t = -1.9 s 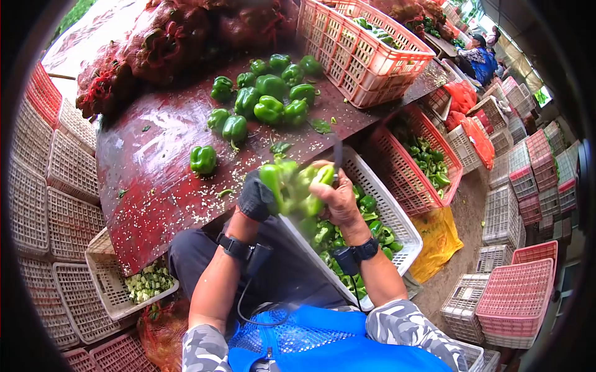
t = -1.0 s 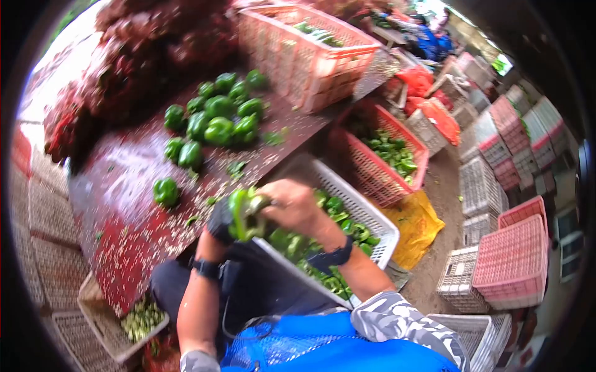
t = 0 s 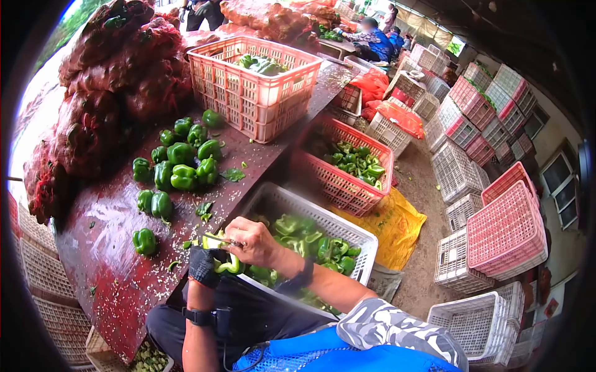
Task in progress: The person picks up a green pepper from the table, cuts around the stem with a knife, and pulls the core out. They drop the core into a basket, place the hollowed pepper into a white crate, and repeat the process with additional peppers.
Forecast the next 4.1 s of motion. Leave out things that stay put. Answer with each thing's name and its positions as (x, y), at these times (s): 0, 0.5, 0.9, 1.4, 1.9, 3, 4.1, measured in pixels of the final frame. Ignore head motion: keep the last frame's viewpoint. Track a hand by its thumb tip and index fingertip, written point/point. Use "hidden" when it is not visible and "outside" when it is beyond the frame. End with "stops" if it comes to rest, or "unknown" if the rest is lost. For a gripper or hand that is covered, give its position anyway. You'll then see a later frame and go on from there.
curved knife: (222, 240) (246, 216) (273, 192) (215, 231) (230, 241) (222, 206) (146, 208)
green pepper: (222, 253) (229, 251) (228, 245) (228, 251) (227, 252) (217, 226) hidden
left hand: (224, 265)/(222, 258) (231, 259)/(230, 256) (225, 262)/(227, 256) (233, 253)/(230, 243) (224, 255)/(224, 254) (222, 225)/(214, 211) (147, 239)/(122, 223)
right hand: (227, 247)/(224, 236) (234, 237)/(236, 230) (258, 219)/(262, 206) (234, 252)/(229, 236) (232, 251)/(228, 238) (226, 230)/(217, 217) (138, 231)/(141, 226)

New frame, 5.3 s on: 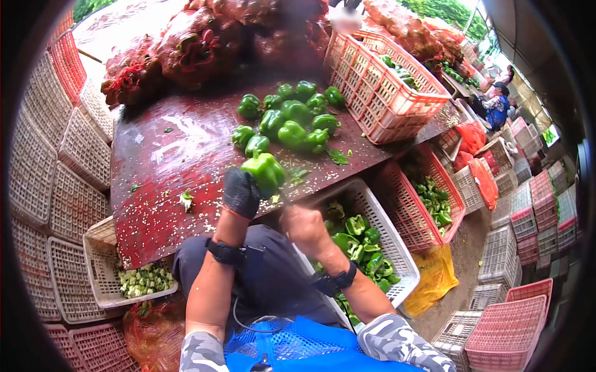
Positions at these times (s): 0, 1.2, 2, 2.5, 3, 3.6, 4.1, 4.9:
curved knife: (284, 201) (317, 182) (348, 191) (355, 200) (315, 213) (313, 211) (321, 196) (370, 186)
green pepper: (264, 173) (284, 188) (297, 196) (304, 202) (297, 209) (292, 212) (297, 216) (306, 205)
left hand: (259, 175)/(261, 175) (287, 190)/(288, 178) (285, 199)/(283, 198) (302, 214)/(307, 206) (301, 224)/(308, 217) (293, 219)/(286, 219) (293, 225)/(294, 219) (311, 215)/(312, 213)
right hand: (287, 210)/(286, 219) (303, 198)/(305, 178) (322, 197)/(321, 187) (339, 226)/(351, 196) (316, 224)/(317, 211) (313, 219)/(314, 206) (316, 220)/(323, 207) (354, 198)/(359, 192)

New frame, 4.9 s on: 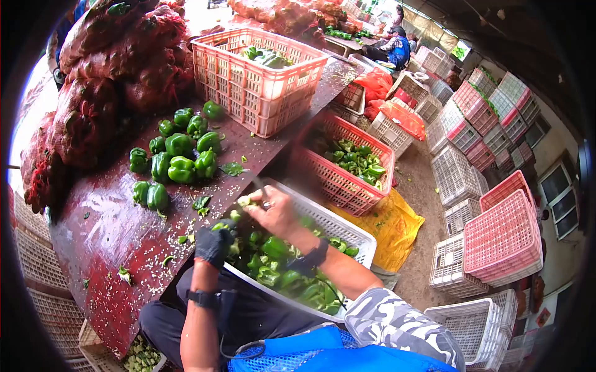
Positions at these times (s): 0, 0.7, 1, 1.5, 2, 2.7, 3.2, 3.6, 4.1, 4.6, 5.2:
curved knife: (259, 188) (222, 153) (215, 146) (213, 163) (197, 197) (195, 249) (194, 208) (193, 206) (208, 199) (249, 198) (198, 226)
green pepper: (206, 164) (206, 164) (207, 160) (194, 185) (171, 220) (166, 213) (180, 225) (178, 225) (186, 233) (182, 222) (194, 234)
pepper core: (245, 201) (189, 224) (167, 234) (135, 248) stops
left hand: (228, 238)/(229, 235) (155, 235)/(150, 231) (150, 238)/(135, 226) (171, 214)/(167, 197) (175, 218)/(169, 203) (164, 220)/(154, 214) (171, 228)/(165, 208) (188, 226)/(176, 215) (189, 236)/(187, 233) (187, 235)/(183, 237) (200, 244)/(202, 235)
right hand: (248, 208)/(251, 199) (204, 168)/(218, 163) (201, 160)/(219, 162) (203, 188)/(200, 170) (188, 230)/(187, 205) (205, 249)/(212, 251) (181, 235)/(178, 213) (184, 232)/(181, 216) (196, 226)/(190, 216) (237, 215)/(229, 207) (204, 243)/(193, 223)

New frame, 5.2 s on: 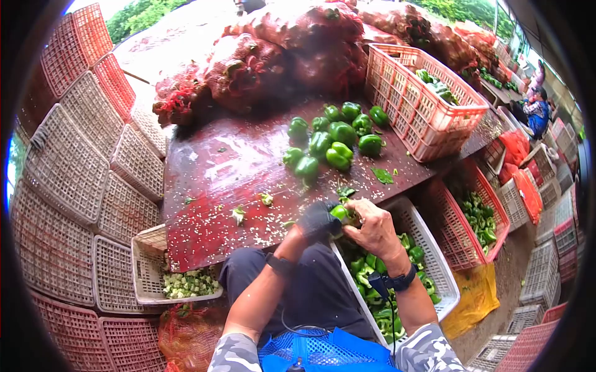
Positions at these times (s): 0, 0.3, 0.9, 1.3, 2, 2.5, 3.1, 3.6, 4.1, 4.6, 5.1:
curved knife: (351, 210) (338, 207) (342, 213) (344, 211) (355, 208) (368, 198) (353, 201) (366, 204) (406, 185) (341, 183) (305, 154)
green pepper: (341, 215) (337, 219) (332, 214) (335, 215) (343, 212) (343, 216) (341, 216) (346, 214) (362, 227) hidden hidden
left hand: (338, 225)/(342, 218) (337, 231)/(344, 217) (336, 226)/(335, 222) (338, 227)/(336, 222) (345, 229)/(340, 227) (346, 237)/(347, 232) (341, 228)/(345, 222) (344, 230)/(341, 228) (365, 230)/(367, 225) (304, 202)/(303, 199) (280, 189)/(270, 176)
right hand: (348, 226)/(349, 206) (346, 227)/(345, 213) (341, 223)/(343, 213) (344, 223)/(344, 207) (351, 219)/(351, 209) (348, 221)/(349, 212) (345, 224)/(344, 209) (353, 221)/(352, 208) (383, 201)/(385, 193) (329, 207)/(329, 193) (302, 175)/(302, 155)

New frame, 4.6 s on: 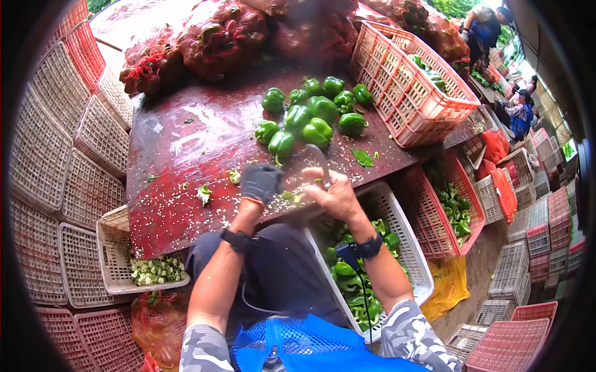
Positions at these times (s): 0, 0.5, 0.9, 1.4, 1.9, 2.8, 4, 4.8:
curved knife: (321, 165) (281, 129) (304, 153) (320, 174) (305, 206) (325, 177) (347, 192) (399, 214)
green pepper: (281, 143) (277, 142) (282, 167) (280, 178) (281, 171) (302, 188) (307, 195) (314, 195)
left hand: (278, 183)/(276, 179) (250, 167)/(240, 152) (296, 172)/(279, 141) (287, 189)/(284, 160) (287, 170)/(288, 156) (314, 194)/(303, 176) (312, 206)/(311, 192) (312, 194)/(316, 192)
right hand: (307, 191)/(307, 174) (277, 153)/(277, 130) (283, 164)/(282, 159) (320, 187)/(304, 195) (311, 216)/(309, 229) (302, 198)/(308, 175) (315, 211)/(317, 197) (380, 230)/(386, 214)

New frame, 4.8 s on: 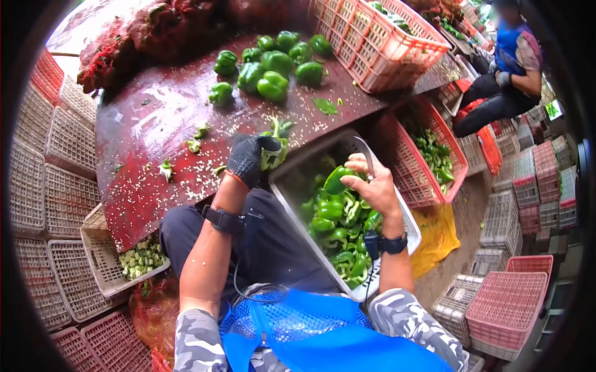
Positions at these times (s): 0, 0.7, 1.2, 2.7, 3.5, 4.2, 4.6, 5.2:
curved knife: (366, 157) (301, 164) (307, 171) (289, 76) (267, 109) (270, 133) (269, 172) (294, 132)
green pepper: (272, 149) (289, 173) (293, 166) hidden hidden hidden hidden hidden
green pepper: (273, 86) (273, 86) (273, 86) (273, 86) (270, 136) (253, 145) (244, 135) (267, 144)
left hand: (270, 147)/(274, 145) (292, 174)/(295, 166) (299, 177)/(294, 172) (201, 135)/(197, 138) (273, 152)/(262, 114) (257, 161)/(255, 138) (250, 151)/(246, 139) (259, 152)/(253, 129)
right hand: (347, 176)/(352, 159) (293, 183)/(296, 161) (293, 179)/(301, 165) (272, 102)/(287, 78) (265, 150)/(264, 111) (273, 143)/(273, 157) (272, 175)/(277, 186) (271, 149)/(274, 126)

